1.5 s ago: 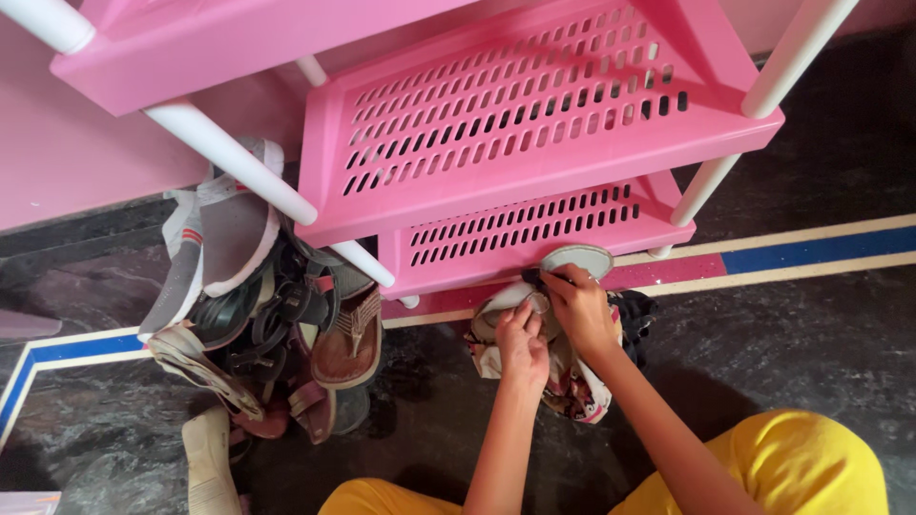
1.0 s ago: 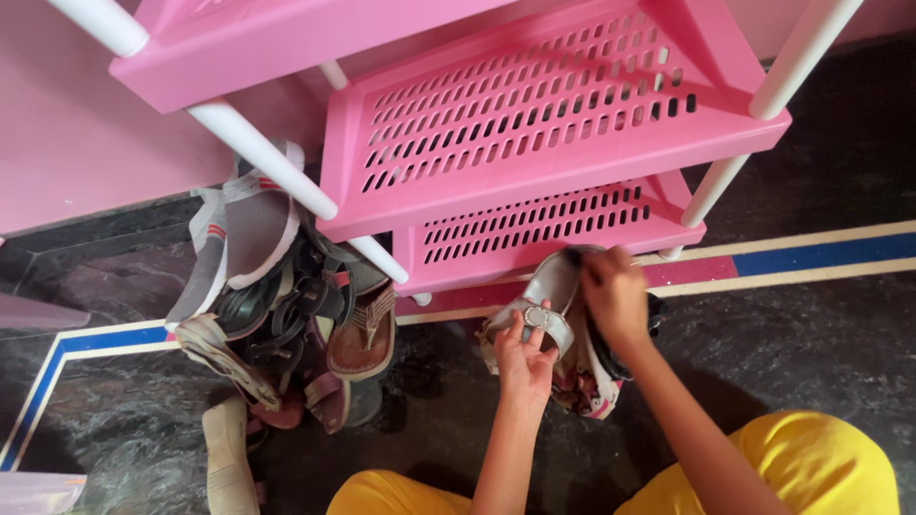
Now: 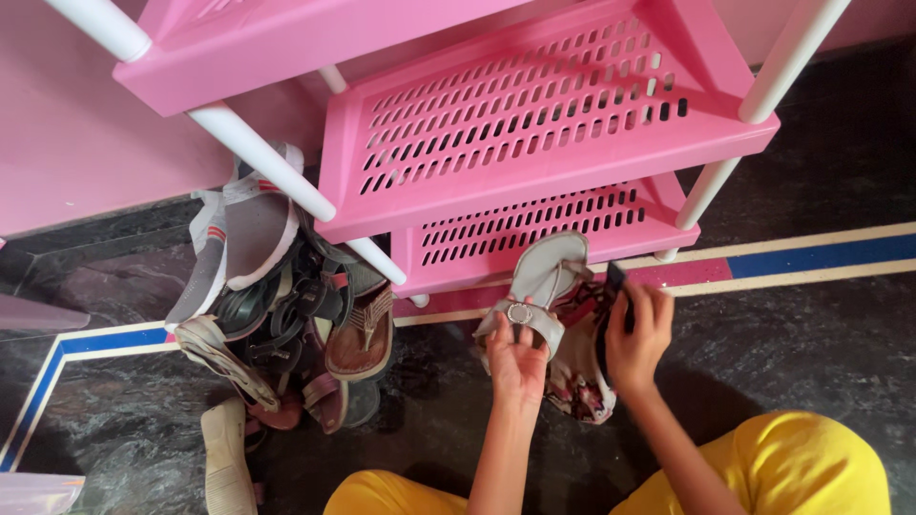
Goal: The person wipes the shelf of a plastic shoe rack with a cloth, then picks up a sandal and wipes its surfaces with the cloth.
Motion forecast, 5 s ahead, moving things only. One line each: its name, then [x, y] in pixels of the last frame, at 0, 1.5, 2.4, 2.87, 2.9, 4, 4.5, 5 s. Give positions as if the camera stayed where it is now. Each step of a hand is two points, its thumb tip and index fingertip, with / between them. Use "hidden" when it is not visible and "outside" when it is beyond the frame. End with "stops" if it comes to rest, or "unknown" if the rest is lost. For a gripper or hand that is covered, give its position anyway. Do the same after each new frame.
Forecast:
light grey sandal with ring buckle: [534, 298] [543, 306] [546, 307] [540, 305] [533, 305] [531, 322] [521, 330] [521, 321]
black, cream and pink patterned cloth: [584, 358] [590, 379] [589, 382] [587, 360] stops
left hand: [497, 313]/[507, 300] [511, 322]/[517, 312] [510, 320]/[513, 309] [505, 322]/[515, 311] [505, 323]/[517, 311] [498, 327]/[505, 315] [497, 341]/[498, 330] [489, 338]/[495, 324]
right hand: [622, 293]/[630, 279] [572, 338]/[545, 304] [574, 342]/[553, 317] [616, 327]/[587, 286] [617, 327]/[588, 285] [613, 297]/[595, 262] [600, 308]/[571, 268] [618, 297]/[608, 253]

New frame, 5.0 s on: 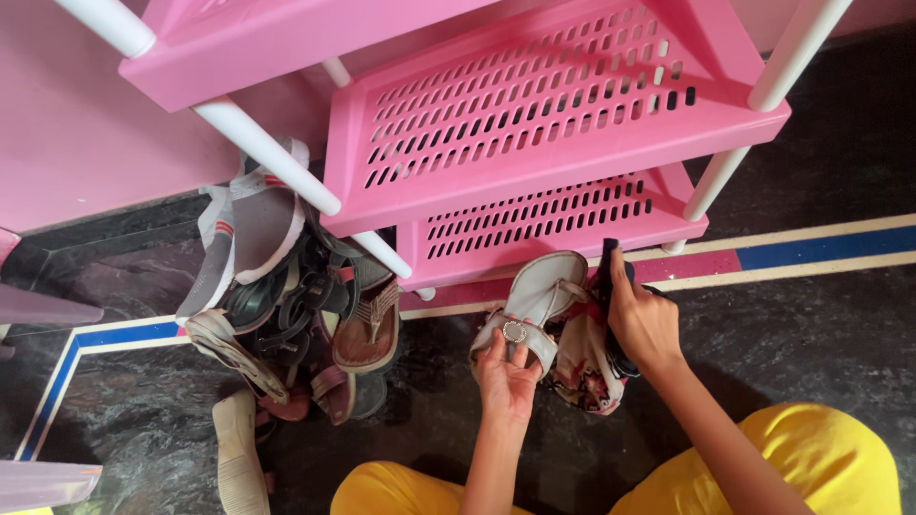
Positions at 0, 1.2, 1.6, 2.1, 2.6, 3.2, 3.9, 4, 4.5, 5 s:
light grey sandal with ring buckle: [525, 315] [527, 297] [559, 295] [546, 280] [552, 283] [541, 273] [535, 273] [536, 273] [554, 275] [553, 275]
black, cream and pink patterned cloth: [588, 353] [601, 325] [610, 320] [614, 314] [623, 315] [610, 320] [602, 326] [603, 323] [609, 320] [608, 316]
left hand: [493, 331]/[499, 318] [496, 319]/[509, 304] [521, 310]/[530, 303] [560, 318]/[549, 310] [572, 335]/[547, 298] [538, 303]/[537, 284] [533, 296]/[531, 280] [532, 295]/[531, 278] [542, 301]/[544, 282] [547, 306]/[545, 283]
right hand: [623, 291]/[613, 246] [577, 379]/[560, 343] [566, 361]/[591, 316] [576, 344]/[592, 303] [588, 337]/[602, 302] [560, 352]/[561, 321] [545, 377]/[537, 355] [558, 373]/[549, 351] [581, 344]/[572, 319] [574, 345]/[570, 314]

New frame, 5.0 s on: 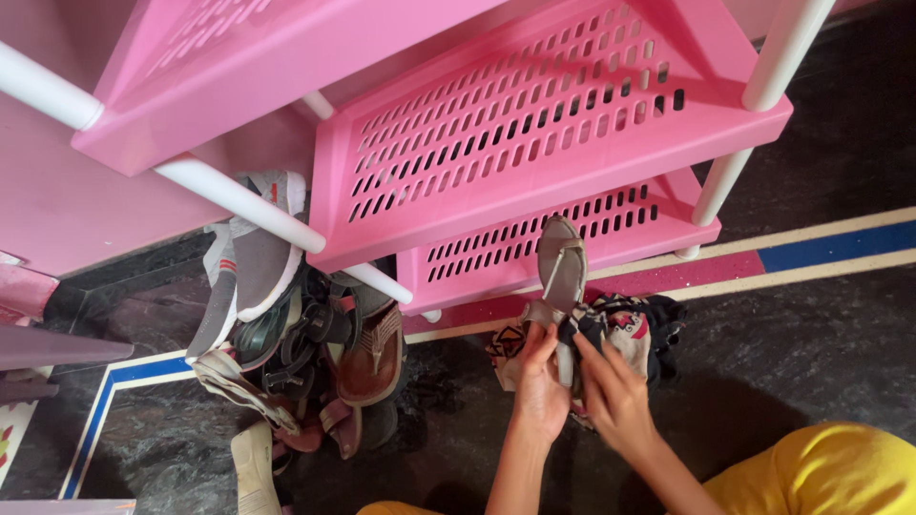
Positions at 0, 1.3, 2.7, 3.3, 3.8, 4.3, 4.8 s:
light grey sandal with ring buckle: [558, 296] [529, 295] [548, 318] [514, 314] [515, 327] [511, 331] [519, 331]
black, cream and pink patterned cloth: [621, 338] [612, 344] [624, 340] [596, 366] [625, 347] stops
left hand: [552, 331]/[552, 304] [514, 311]/[518, 288] [553, 319]/[545, 310] [515, 294]/[520, 298] [535, 313]/[534, 286] [513, 314]/[485, 293] [523, 315]/[496, 292]
right hand: [586, 368]/[579, 336] [574, 394]/[548, 371] [591, 332]/[584, 313] [623, 325]/[637, 292] [565, 359]/[558, 317] [567, 376]/[550, 353] [559, 374]/[562, 359]

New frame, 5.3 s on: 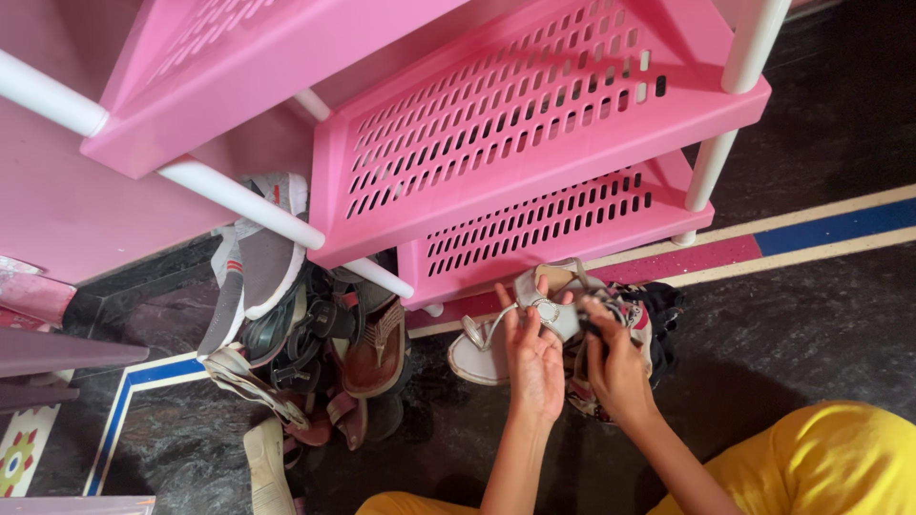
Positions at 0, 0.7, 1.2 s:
light grey sandal with ring buckle: [521, 326] [527, 320] [538, 314]
left hand: [529, 308]/[500, 286] [521, 310]/[495, 285] [505, 316]/[509, 293]
right hand: [587, 339]/[595, 321] [605, 334]/[613, 319] [602, 351]/[598, 328]

